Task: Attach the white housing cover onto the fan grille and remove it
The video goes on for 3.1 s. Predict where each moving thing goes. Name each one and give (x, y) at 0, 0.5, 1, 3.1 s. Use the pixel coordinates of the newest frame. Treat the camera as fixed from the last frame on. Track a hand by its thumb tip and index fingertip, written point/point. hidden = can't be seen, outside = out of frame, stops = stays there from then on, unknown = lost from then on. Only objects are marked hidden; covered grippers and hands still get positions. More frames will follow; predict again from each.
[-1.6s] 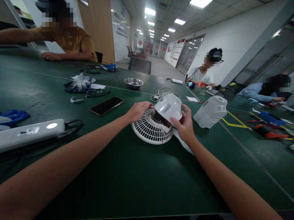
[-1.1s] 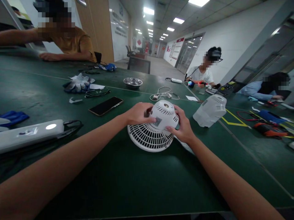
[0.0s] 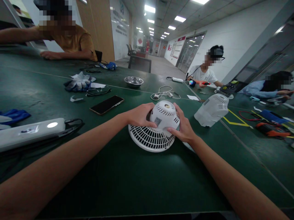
white fan grille with motor: (152, 133) (157, 130) (156, 130) (164, 115)
white vented housing cover: (165, 116) (166, 117) (165, 117) (194, 109)
left hand: (157, 126)/(161, 111) (162, 134)/(167, 97) (158, 137)/(166, 101) (151, 108)/(148, 110)
right hand: (166, 129)/(173, 103) (169, 131)/(172, 105) (169, 131)/(170, 108) (186, 113)/(194, 105)

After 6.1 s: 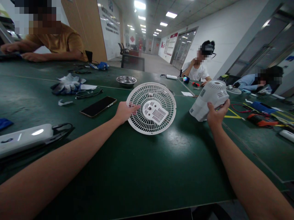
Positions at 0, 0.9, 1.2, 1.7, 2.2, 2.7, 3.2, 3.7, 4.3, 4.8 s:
white fan grille with motor: (151, 109) (151, 109) (152, 109) (151, 109) (151, 109) (152, 109) (153, 109) (158, 107) (147, 124) (147, 125)
white vented housing cover: (216, 94) (184, 98) (179, 112) (177, 114) (177, 114) (178, 112) (177, 109) (174, 106) (174, 106) (173, 109)
left hand: (140, 107)/(138, 106) (140, 106)/(138, 106) (140, 107)/(138, 106) (140, 107)/(138, 106) (140, 107)/(138, 106) (141, 107)/(138, 106) (140, 106)/(139, 106) (130, 94)/(137, 105) (140, 109)/(143, 110) (140, 108)/(144, 110)
right hand: (209, 103)/(227, 98) (183, 108)/(194, 99) (172, 118)/(179, 112) (201, 105)/(219, 97) (202, 106)/(220, 99) (169, 117)/(175, 103) (171, 109)/(167, 108) (173, 110)/(172, 105) (161, 127)/(167, 108) (172, 115)/(180, 104)

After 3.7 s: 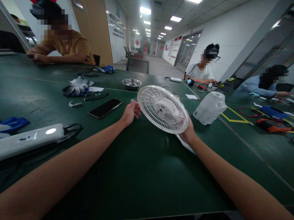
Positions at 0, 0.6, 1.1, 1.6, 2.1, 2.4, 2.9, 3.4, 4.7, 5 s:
white fan grille with motor: (162, 110) (151, 127) (152, 127) (152, 127) (150, 132) (149, 135) (150, 133) (156, 131) (156, 125) (163, 115)
white vented housing cover: (182, 109) (182, 109) (178, 112) (164, 111) (162, 115) (160, 116) (160, 116) (163, 116) (167, 112) (179, 104)
left hand: (136, 97)/(142, 108) (145, 112)/(148, 113) (145, 111)/(148, 113) (146, 110)/(147, 112) (160, 121)/(159, 111) (157, 126)/(160, 114) (155, 126)/(161, 110) (160, 133)/(165, 101) (144, 106)/(146, 108) (142, 102)/(146, 99)
right hand: (178, 113)/(177, 108) (165, 130)/(171, 111) (176, 118)/(184, 107) (168, 120)/(175, 104) (167, 124)/(171, 105) (164, 128)/(169, 104) (164, 129)/(170, 104) (166, 130)/(170, 106) (167, 125)/(177, 101) (179, 114)/(181, 103)

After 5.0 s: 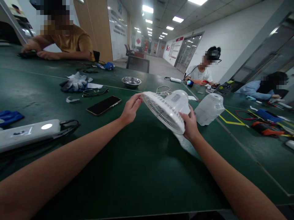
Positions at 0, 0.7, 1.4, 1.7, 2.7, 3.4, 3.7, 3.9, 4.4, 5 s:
white fan grille with motor: (162, 114) (164, 112) (156, 109) stops
white vented housing cover: (178, 103) (184, 109) (188, 113) (188, 113) (222, 97) (221, 99) (222, 98) (225, 95) (184, 110) (182, 113)
left hand: (141, 100)/(146, 97) (151, 111)/(148, 112) (145, 110)/(142, 110) stops

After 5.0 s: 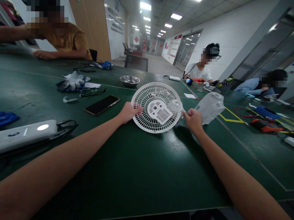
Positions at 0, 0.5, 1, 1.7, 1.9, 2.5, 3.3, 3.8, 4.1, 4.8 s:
white fan grille with motor: (157, 108) (157, 108) (160, 108) (151, 123) (151, 123) (152, 123) (151, 124) (151, 126) (149, 133) (149, 133)
white vented housing cover: (181, 111) (176, 108) (176, 108) (176, 108) (176, 109) (178, 106) (162, 107) (164, 110) (163, 113) (161, 114)
left hand: (144, 109)/(143, 110) (143, 109)/(143, 109) (144, 104)/(144, 108) (142, 107)/(144, 108) (143, 107)/(144, 109) (143, 106)/(144, 108) (148, 101)/(152, 107) (157, 118)/(156, 106) (156, 126)/(156, 112) (155, 126)/(158, 112)
right hand: (183, 112)/(189, 115) (175, 113)/(179, 118) (173, 111)/(166, 113) (164, 125)/(168, 114) (172, 115)/(177, 104) (180, 107)/(187, 101) (165, 120)/(177, 101) (166, 122)/(172, 102) (167, 125)/(169, 104) (164, 125)/(165, 106)

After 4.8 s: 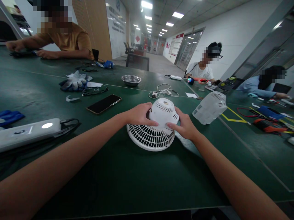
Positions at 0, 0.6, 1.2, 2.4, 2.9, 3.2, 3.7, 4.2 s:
white fan grille with motor: (151, 132) (150, 131) (156, 128) (156, 120) (164, 111) (165, 115) (161, 113) (160, 113)
white vented housing cover: (164, 114) (163, 114) (163, 113) (173, 107) (178, 105) (185, 107) (193, 109) (192, 111)
left hand: (157, 125)/(160, 111) (156, 125)/(160, 111) (157, 129)/(165, 99) (141, 96)/(147, 100) (151, 104)/(149, 105) (151, 107)/(149, 108) (148, 107)/(146, 108) (147, 108)/(146, 108)
right hand: (166, 124)/(167, 105) (163, 125)/(167, 103) (166, 129)/(169, 103) (171, 117)/(181, 99) (176, 112)/(168, 112) unknown

